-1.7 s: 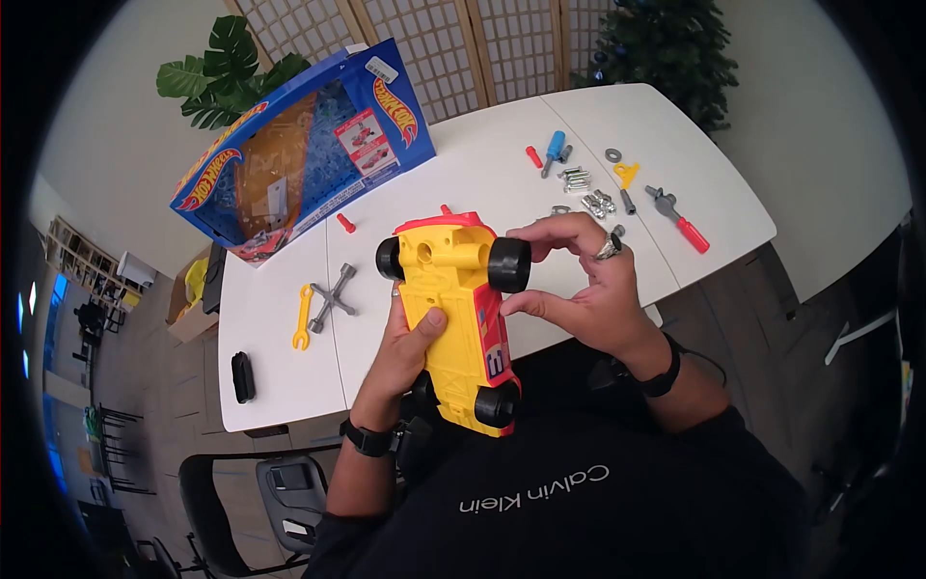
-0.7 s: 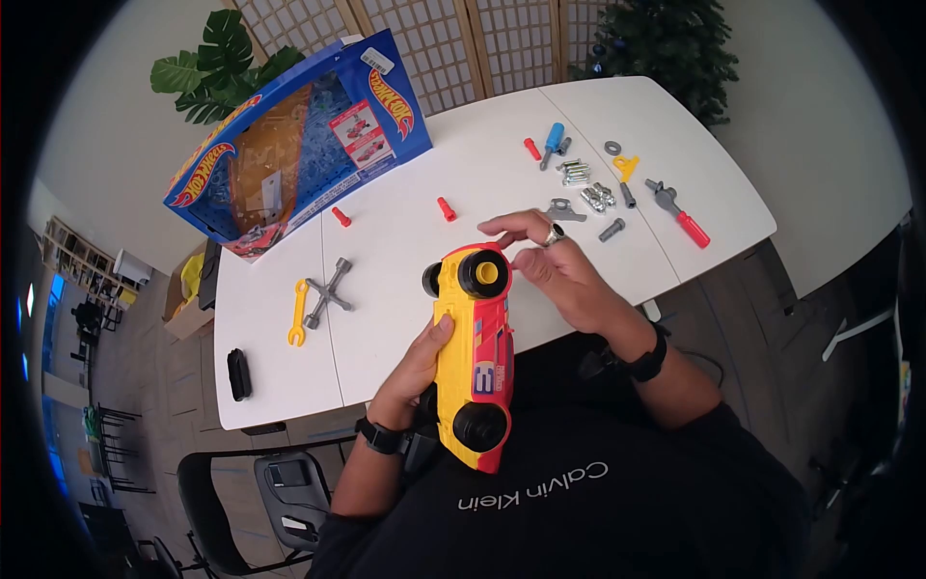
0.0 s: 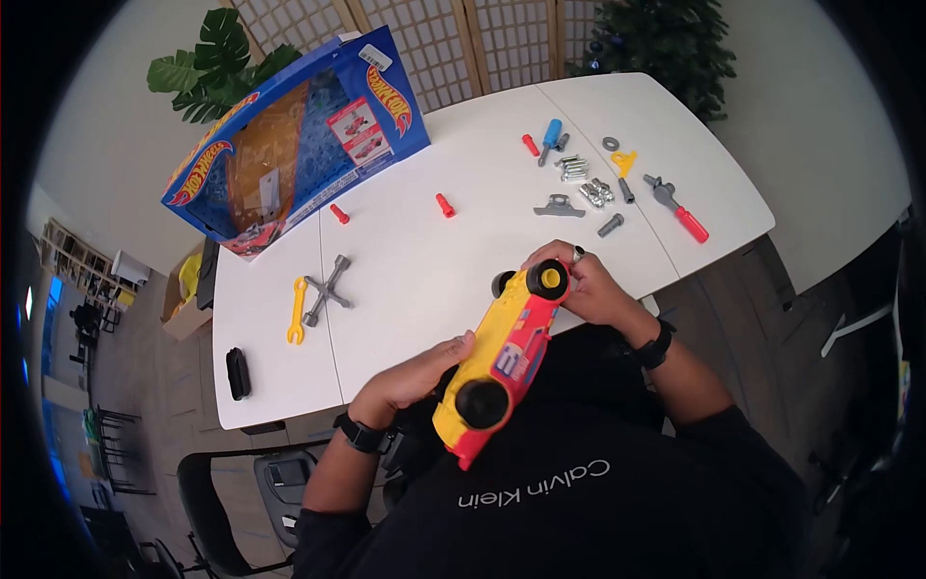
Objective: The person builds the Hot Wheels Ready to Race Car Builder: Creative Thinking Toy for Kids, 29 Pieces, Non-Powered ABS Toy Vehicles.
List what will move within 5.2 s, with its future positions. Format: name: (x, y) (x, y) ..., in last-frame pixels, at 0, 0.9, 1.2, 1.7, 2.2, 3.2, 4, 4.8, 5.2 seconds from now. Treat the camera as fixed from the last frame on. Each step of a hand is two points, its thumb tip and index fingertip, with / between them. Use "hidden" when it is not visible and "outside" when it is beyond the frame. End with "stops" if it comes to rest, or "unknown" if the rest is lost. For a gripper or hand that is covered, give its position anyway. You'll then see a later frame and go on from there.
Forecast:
red and yellow toy car: (506, 356) (453, 310) (456, 303) (443, 295) (442, 295) stops
gray plastic bolt: (611, 224) (611, 224) (611, 224) (611, 224) (584, 214) (557, 242) stops
gray ring washer: (611, 143) (611, 143) (611, 143) (611, 143) (611, 143) (611, 143) (592, 127) (503, 254) (498, 260)
left hand: (470, 325)/(492, 348) (523, 298)/(476, 242) (526, 293)/(497, 249) (518, 284)/(488, 251) (517, 286)/(479, 252) (516, 288)/(479, 257) (515, 285)/(481, 247) (516, 290)/(463, 281) (514, 286)/(466, 275)
right hand: (538, 291)/(530, 268) (514, 295)/(520, 272) (519, 300)/(526, 277) (620, 219)/(613, 195) (599, 224)/(594, 206) (578, 246)/(585, 225) (587, 136)/(588, 120) (516, 265)/(489, 247) (521, 274)/(500, 257)

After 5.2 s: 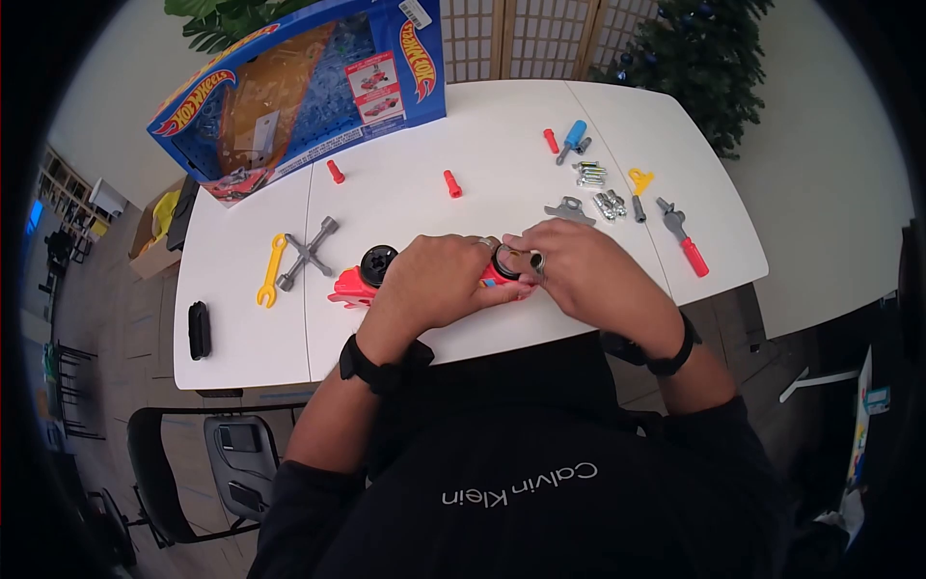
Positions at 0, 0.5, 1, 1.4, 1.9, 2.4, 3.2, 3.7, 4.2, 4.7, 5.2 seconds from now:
gray plastic bolt: (575, 251) (575, 251) (575, 251) (575, 251) (569, 237) (512, 262) (511, 257) (516, 256) (514, 259) (514, 257) hidden
right hand: (534, 278)/(514, 255) (526, 291)/(501, 265) (505, 319)/(505, 255) (586, 248)/(594, 221) (582, 240)/(585, 220) (531, 257)/(508, 249) (515, 261)/(530, 245) (542, 257)/(548, 247) (521, 264)/(520, 251) stops

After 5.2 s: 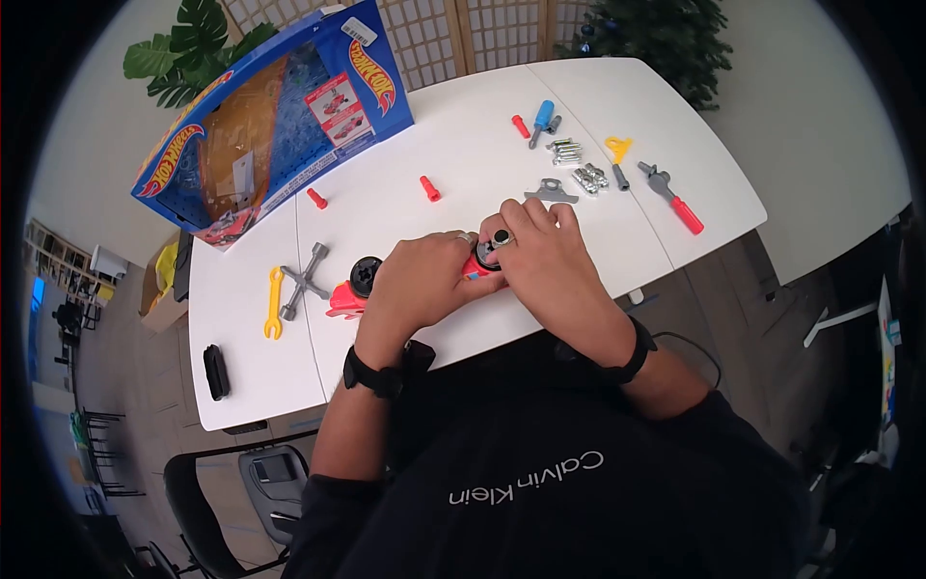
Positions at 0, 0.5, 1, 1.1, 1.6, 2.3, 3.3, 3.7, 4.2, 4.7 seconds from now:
red and yellow toy car: (422, 281) (422, 280) (420, 286) (419, 288) (439, 254) (422, 256) (437, 292) stops
gray ring washer: (488, 255) (488, 255) (453, 226) (445, 220) (406, 188) hidden hidden hidden hidden hidden
chrome engine piece with two holes: (590, 178) (590, 178) (590, 178) (590, 178) (590, 178) (590, 178) (588, 175) (507, 244) (472, 278) (472, 277)
left hand: (507, 277)/(457, 265) (509, 276)/(457, 262) (501, 280)/(459, 261) (499, 281)/(457, 262) (431, 198)/(420, 214) (317, 266)/(336, 249) (354, 302)/(368, 309) (363, 303)/(358, 313) (447, 299)/(427, 264) (466, 306)/(455, 279)
right hand: (505, 256)/(501, 242) (502, 258)/(496, 236) (503, 257)/(495, 231) (502, 258)/(495, 231) (524, 240)/(551, 199) (490, 317)/(503, 214) (583, 188)/(597, 171) (520, 266)/(504, 218) (485, 296)/(464, 256) (610, 166)/(625, 158)

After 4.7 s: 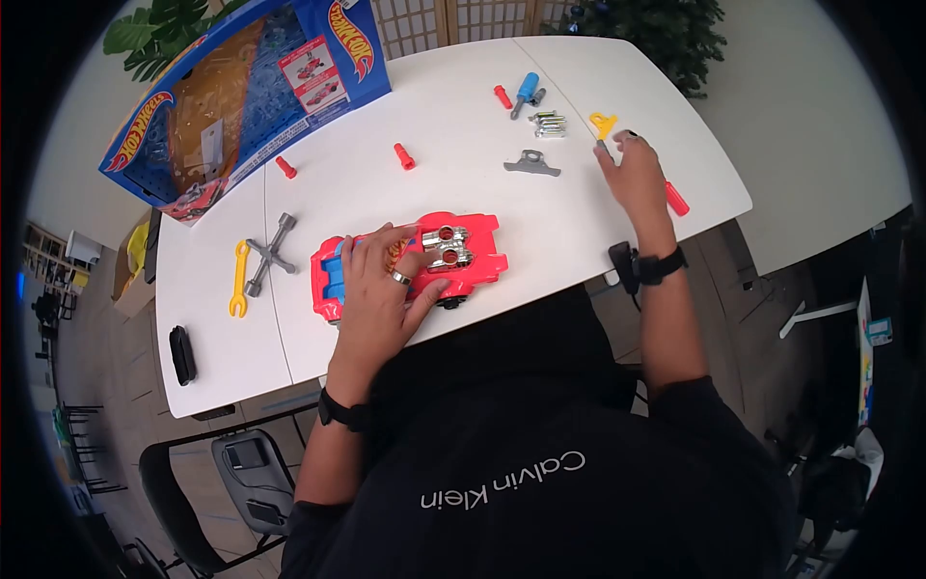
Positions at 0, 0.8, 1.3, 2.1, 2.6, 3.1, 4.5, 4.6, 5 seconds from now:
red and yellow toy car: (409, 266) (401, 268) (397, 272) (413, 267) (418, 267) (423, 261) stops
chrome engine piece with two holes: (447, 248) (437, 253) (434, 256) (452, 255) (464, 248) hidden (476, 244) stops
gray plastic bolt: (602, 148) (453, 226) (452, 230) hidden hidden hidden hidden hidden hidden
left hand: (440, 279)/(428, 250) (440, 280)/(426, 255) (440, 281)/(420, 258) (442, 282)/(432, 252) (452, 279)/(441, 247) (465, 272)/(452, 242) stops
right hand: (596, 139)/(613, 133) (473, 216)/(455, 206) (486, 216)/(482, 213) (472, 225)/(472, 219) (472, 225)/(471, 216) (482, 241)/(486, 233) (482, 234)/(479, 222) stops

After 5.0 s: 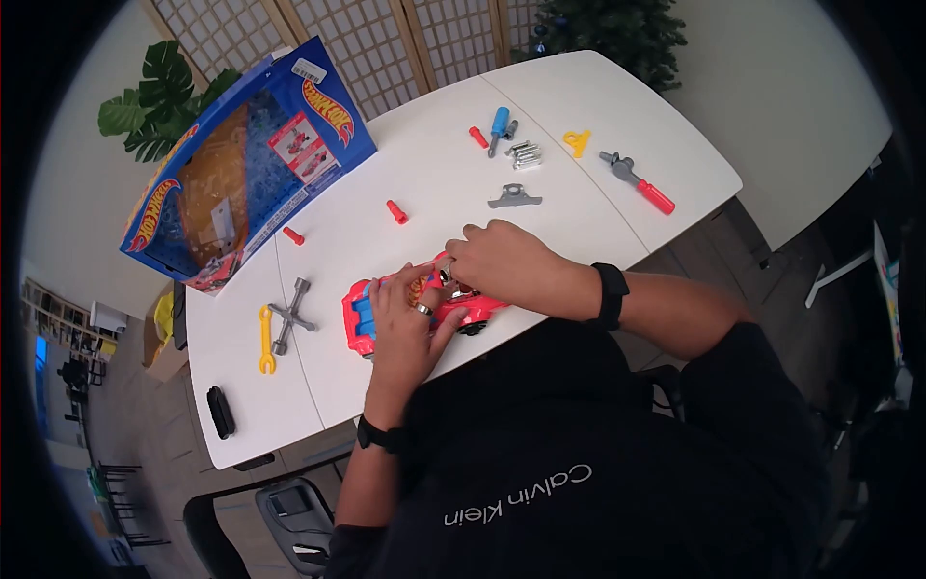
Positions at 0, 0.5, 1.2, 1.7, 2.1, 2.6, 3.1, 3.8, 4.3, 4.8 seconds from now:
gray plastic bolt: (511, 129) (511, 129) (513, 131) (542, 109) (466, 278) (467, 281) hidden hidden hidden hidden
left hand: (463, 309)/(447, 285) (464, 309)/(448, 285) (462, 309)/(448, 287) (472, 329)/(446, 285) (470, 332)/(440, 289) (467, 331)/(440, 293) (466, 330)/(436, 293) (476, 330)/(449, 289) stops
right hand: (467, 274)/(468, 266) (471, 274)/(472, 260) (528, 128)/(515, 131) (539, 117)/(535, 110) (484, 273)/(469, 265) (484, 270)/(474, 269) (467, 273)/(482, 262) (461, 288)/(456, 274) (475, 285)/(496, 266) (487, 271)/(495, 265)

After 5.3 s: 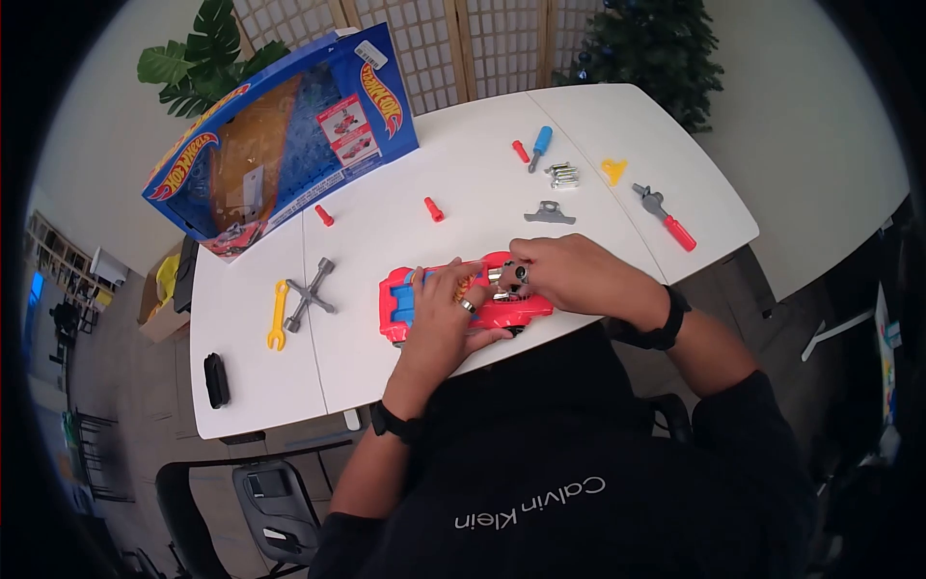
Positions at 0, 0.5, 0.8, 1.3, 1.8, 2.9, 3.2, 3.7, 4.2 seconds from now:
chrome ribbed engine piece: (563, 175) (563, 175) (563, 175) (563, 175) (561, 175) (415, 299) stops
left hand: (506, 333)/(490, 288) (509, 331)/(492, 283) (508, 330)/(490, 284) (510, 330)/(492, 283) (507, 342)/(484, 268) (431, 335)/(385, 278) (428, 332)/(379, 272) (430, 333)/(390, 279) (429, 331)/(395, 292)
right hand: (522, 288)/(529, 275) (529, 287)/(516, 279) (529, 285)/(529, 281) (528, 285)/(524, 274) (569, 183)/(559, 159) (424, 315)/(422, 286) (432, 332)/(425, 298) (439, 334)/(418, 296) (442, 324)/(418, 290)

